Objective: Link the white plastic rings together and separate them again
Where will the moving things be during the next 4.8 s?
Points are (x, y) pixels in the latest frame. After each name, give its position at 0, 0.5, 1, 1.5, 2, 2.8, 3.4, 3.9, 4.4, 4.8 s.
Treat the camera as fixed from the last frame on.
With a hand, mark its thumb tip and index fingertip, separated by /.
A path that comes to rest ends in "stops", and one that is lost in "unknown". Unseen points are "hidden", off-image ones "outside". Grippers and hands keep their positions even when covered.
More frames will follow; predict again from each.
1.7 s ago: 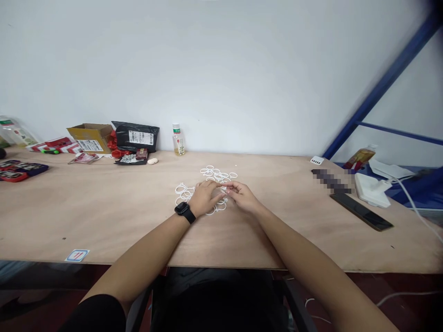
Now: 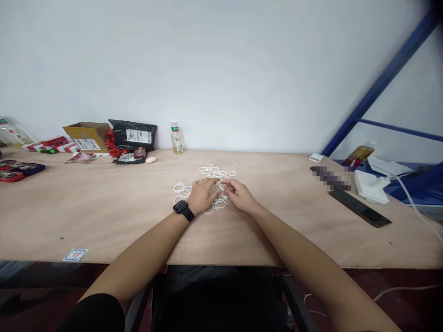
white plastic ring: (232, 172) (232, 172) (232, 172) (232, 172) (232, 172) (232, 172) (231, 177) (220, 183) (221, 188) (229, 191)
left hand: (221, 191)/(221, 181) (220, 187)/(218, 193) (223, 191)/(222, 192) (223, 194)/(216, 199) (215, 183)/(218, 178) (208, 185)/(216, 188) (213, 191)/(217, 191) (217, 184)/(215, 190) (223, 189)/(218, 195) (210, 184)/(213, 180)
right hand: (226, 190)/(220, 183) (225, 189)/(220, 188) (231, 190)/(222, 187) (230, 187)/(223, 177) (223, 192)/(217, 177) (225, 188)/(222, 177) (232, 181)/(229, 176) (219, 185)/(216, 183) (225, 187)/(220, 188) (230, 184)/(223, 186)

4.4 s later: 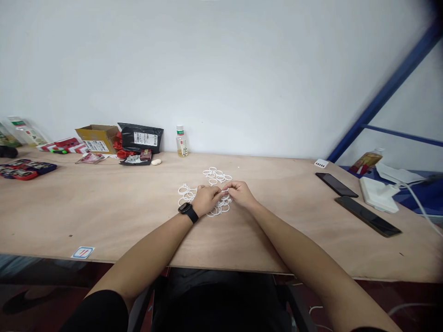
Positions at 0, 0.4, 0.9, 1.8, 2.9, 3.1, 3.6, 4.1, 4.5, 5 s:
white plastic ring: (225, 192) (232, 195) (230, 196) (232, 199) (232, 199) (232, 199) (232, 199) (232, 199) (232, 199) hidden
left hand: (227, 192)/(222, 199) (214, 187)/(217, 184) (215, 192)/(215, 193) (221, 190)/(225, 189) (216, 191)/(223, 192) (216, 190)/(223, 191) (214, 190)/(220, 196) (212, 191)/(218, 196) (212, 189)/(217, 184) (214, 190)/(219, 185)
right hand: (229, 191)/(224, 191) (234, 188)/(227, 189) (230, 188)/(226, 187) (234, 182)/(229, 176) (235, 187)/(229, 181) (232, 186)/(229, 185) (234, 186)/(228, 184) (236, 186)/(229, 186) (236, 186)/(229, 187) (231, 191)/(223, 189)

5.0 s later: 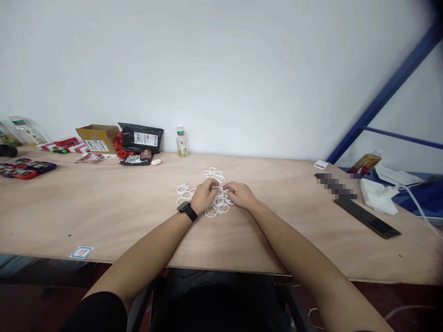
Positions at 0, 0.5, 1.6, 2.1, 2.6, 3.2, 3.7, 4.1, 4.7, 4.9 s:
left hand: (213, 190)/(219, 186) (218, 189)/(219, 184) (219, 190)/(224, 189) (215, 189)/(220, 190) (212, 190)/(218, 194) (217, 190)/(221, 185) (225, 193)/(226, 190) (223, 194)/(223, 190) (220, 193)/(221, 191) (219, 194)/(221, 191)
right hand: (230, 192)/(222, 189) (227, 188)/(222, 187) (222, 190)/(220, 191) (222, 190)/(220, 191) (225, 180)/(219, 178) (228, 187)/(228, 189) (227, 192)/(228, 194) (228, 191)/(228, 189) (232, 188)/(230, 186) (234, 186)/(230, 185)

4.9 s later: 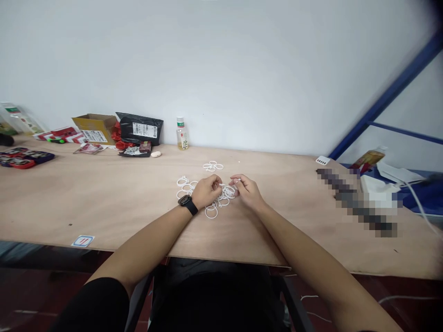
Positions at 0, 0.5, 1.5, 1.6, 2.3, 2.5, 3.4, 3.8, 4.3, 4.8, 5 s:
white plastic ring: hidden hidden hidden hidden (219, 166) (216, 166) (233, 181) stops
bunch of white plastic rings: (223, 196) (222, 197) (221, 197) (220, 197) (214, 195) stops
left hand: (219, 187)/(221, 184) (219, 187)/(224, 184) (212, 184)/(219, 189) (212, 184)/(220, 188) (209, 168)/(213, 166) (209, 168)/(213, 164) (208, 172)/(214, 170) (206, 176)/(213, 179) (209, 179)/(215, 174) (206, 170)/(209, 168) (208, 174)/(211, 170)
right hand: (234, 179)/(230, 178) (237, 184)/(227, 180) (241, 185)/(230, 180) (242, 184)/(233, 174) (227, 171)/(223, 169) (220, 169)/(216, 165) (233, 176)/(234, 175) (237, 178)/(236, 176) (238, 180)/(234, 178) stops

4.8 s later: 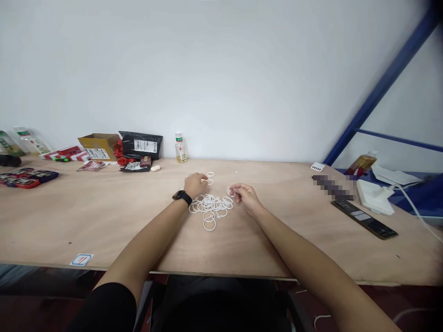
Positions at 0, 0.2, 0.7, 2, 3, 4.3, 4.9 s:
white plastic ring: (210, 173) (210, 173) (210, 173) (205, 179) (212, 185) (212, 188) hidden
left hand: (205, 182)/(207, 180) (206, 186)/(209, 181) (202, 173)/(204, 175) (208, 187)/(210, 184) (212, 192)/(215, 189) (209, 194)/(213, 192) (205, 189)/(201, 185)
right hand: (235, 190)/(231, 189) (238, 191)/(232, 189) (241, 190)/(236, 191) (235, 180)/(234, 179) (234, 196)/(227, 194) (236, 196)/(229, 190) (238, 197)/(231, 192)

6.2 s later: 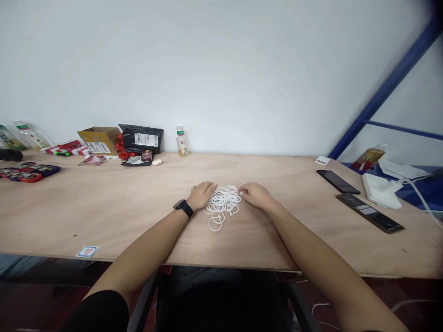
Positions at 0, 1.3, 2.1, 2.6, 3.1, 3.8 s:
white plastic ring: hidden (228, 188) (249, 179) (254, 179) stops
left hand: (216, 184)/(216, 187) (226, 194)/(227, 193) (221, 191)/(220, 190) (221, 195)/(218, 195) (225, 194)/(225, 188) (225, 191)/(225, 191)
right hand: (246, 194)/(239, 192) (228, 193)/(227, 192) (249, 181)/(246, 178) (239, 195)/(231, 195) (231, 191)/(226, 190) (228, 193)/(226, 190)

